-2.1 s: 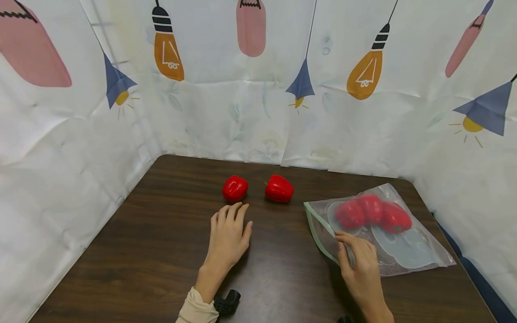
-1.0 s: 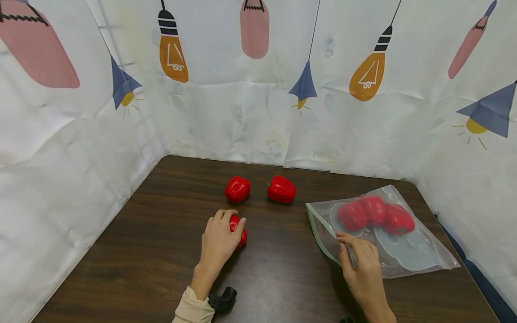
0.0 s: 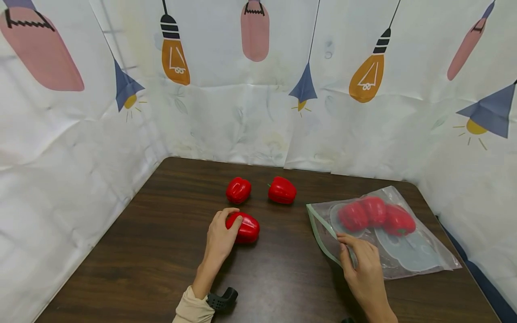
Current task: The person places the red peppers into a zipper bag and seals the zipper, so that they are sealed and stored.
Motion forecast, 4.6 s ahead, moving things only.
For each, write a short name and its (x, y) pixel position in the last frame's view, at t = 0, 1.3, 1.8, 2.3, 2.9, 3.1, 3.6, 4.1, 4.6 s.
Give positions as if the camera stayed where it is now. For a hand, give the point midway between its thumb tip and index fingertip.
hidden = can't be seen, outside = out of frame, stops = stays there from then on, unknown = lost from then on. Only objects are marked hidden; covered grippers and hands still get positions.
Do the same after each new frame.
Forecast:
red bell pepper: (243, 228) (277, 226) (295, 231) (310, 234) (323, 236) (325, 233) (329, 225) (335, 223) (336, 223)
left hand: (231, 215) (263, 219) (282, 224) (295, 227) (307, 232) (309, 230) (315, 229) (318, 230) (322, 231)

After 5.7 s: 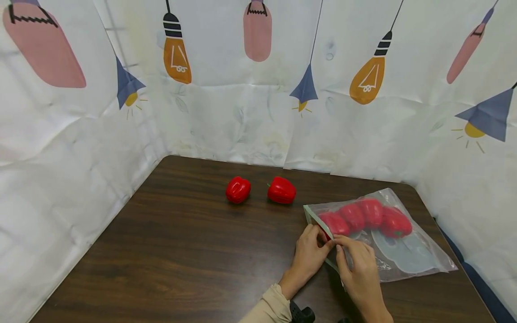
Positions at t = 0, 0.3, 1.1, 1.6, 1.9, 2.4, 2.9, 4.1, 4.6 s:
red bell pepper: (334, 225) (336, 224) (344, 219) stops
left hand: (324, 244) (326, 242) (323, 236) (325, 242) (325, 241) (295, 225) (278, 203) (274, 188) (276, 190)

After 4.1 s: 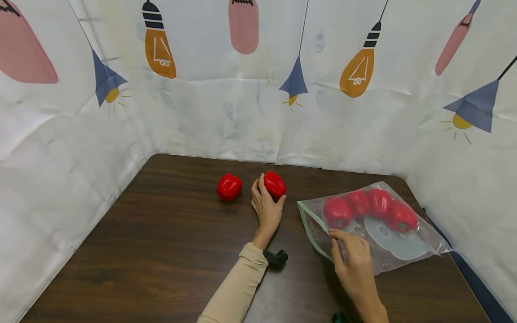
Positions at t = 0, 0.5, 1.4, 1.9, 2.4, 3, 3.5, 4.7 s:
red bell pepper: (338, 212) (338, 212) (338, 212) (338, 212) (338, 212) (338, 212) (338, 212) (357, 222)
red bell pepper: (274, 186) (275, 187) (296, 220) (309, 232) (321, 235) (328, 236) (338, 239) (364, 249)
left hand: (266, 185) (268, 187) (289, 221) (302, 233) (315, 234) (321, 238) (328, 245) (325, 246)

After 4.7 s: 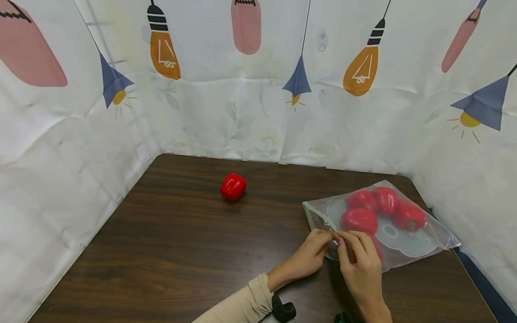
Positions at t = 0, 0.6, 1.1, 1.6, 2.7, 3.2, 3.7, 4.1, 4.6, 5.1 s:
red bell pepper: (360, 222) (369, 225) (372, 225) (392, 228) (382, 227) (380, 227) (399, 232) (403, 233) stops
red bell pepper: (367, 249) (374, 251) (376, 250) (374, 245) (363, 235) (349, 224) (374, 240) (384, 247) stops
left hand: (329, 246) (329, 248) (338, 240) (361, 238) (347, 237) (340, 234) (347, 246) (337, 255) (345, 247) (340, 250)

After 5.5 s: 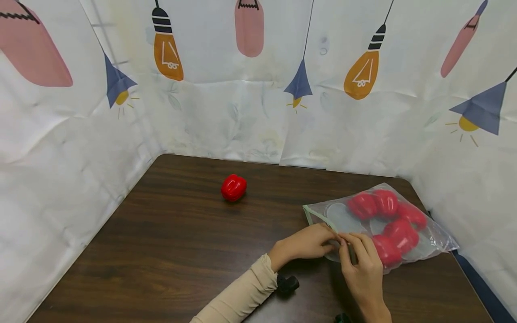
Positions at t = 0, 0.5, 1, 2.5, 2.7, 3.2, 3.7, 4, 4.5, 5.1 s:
red bell pepper: (234, 188) (234, 188) (234, 188) (235, 187) (235, 187) (235, 187) (245, 187) (252, 183) (271, 177) (298, 194)
left hand: (333, 247) (318, 238) (279, 188) (230, 187) (230, 189) (228, 187) (237, 185) (246, 179) (265, 175) (292, 189)

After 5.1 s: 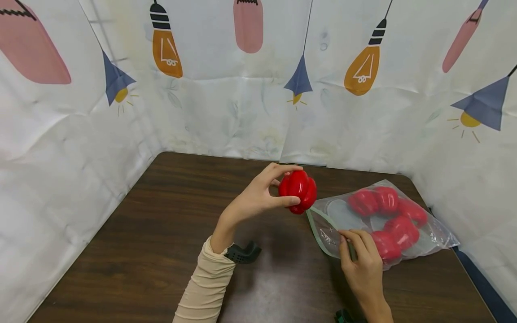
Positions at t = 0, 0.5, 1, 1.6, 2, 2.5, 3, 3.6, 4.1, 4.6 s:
red bell pepper: (297, 191) (300, 211) (303, 230) (314, 229) (325, 231) (339, 225) (349, 221) (353, 225) (356, 221) (363, 221)
left hand: (292, 186) (299, 206) (302, 228) (312, 225) (322, 231) (337, 225) (338, 219) (340, 227) (338, 224) (338, 231)

